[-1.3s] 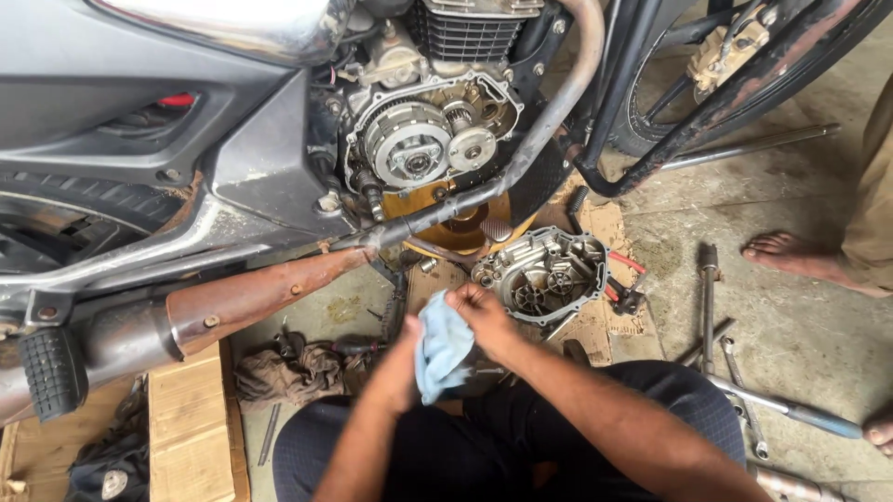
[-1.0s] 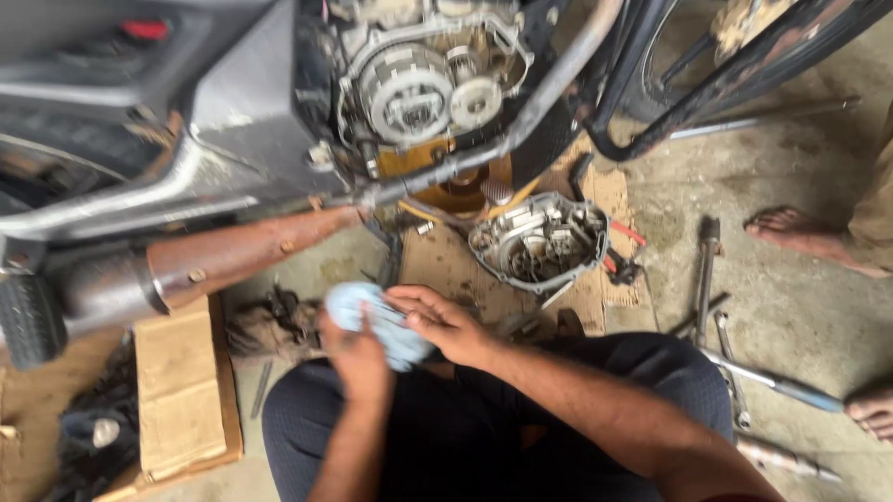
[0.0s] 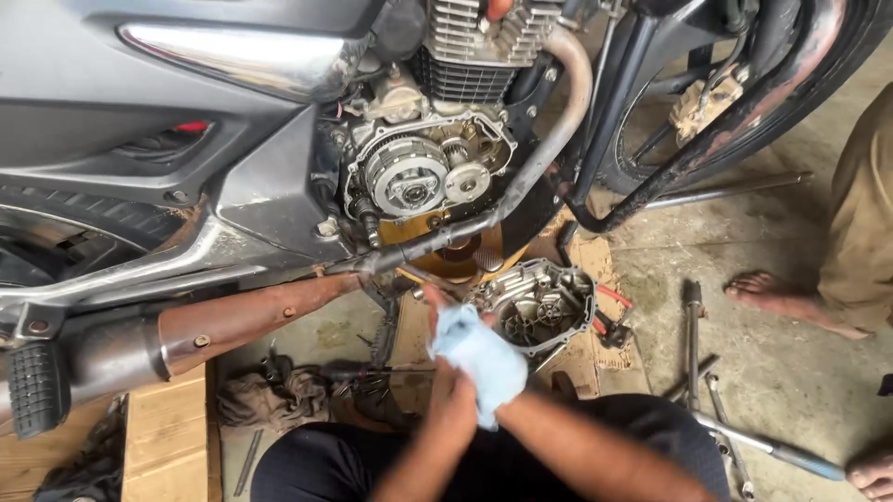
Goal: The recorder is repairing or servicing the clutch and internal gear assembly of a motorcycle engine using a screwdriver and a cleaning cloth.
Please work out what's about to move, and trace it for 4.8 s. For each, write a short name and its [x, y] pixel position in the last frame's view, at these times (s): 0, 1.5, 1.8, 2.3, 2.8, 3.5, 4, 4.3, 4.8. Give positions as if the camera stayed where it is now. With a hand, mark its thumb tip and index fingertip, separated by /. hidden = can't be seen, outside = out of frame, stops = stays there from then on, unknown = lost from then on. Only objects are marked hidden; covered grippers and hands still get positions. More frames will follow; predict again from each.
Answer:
light blue cleaning cloth: [480, 360] [482, 138] [501, 97] [519, 156] [508, 210] [524, 205] [408, 243] [426, 249] [376, 282]
left hand: [449, 356]/[446, 316] [408, 328]/[389, 307] [417, 330]/[399, 307] [419, 328]/[402, 307] [420, 328]/[405, 307] [415, 324]/[402, 303] [412, 322]/[399, 303] [412, 322]/[399, 304] [404, 323]/[399, 316]
right hand: [510, 293]/[446, 272] [515, 171]/[501, 161] [512, 134]/[498, 93] [520, 172]/[539, 143] [505, 223]/[524, 192] [528, 207]/[552, 205] [397, 261]/[407, 260] [424, 243]/[436, 248] [377, 281]/[379, 284]

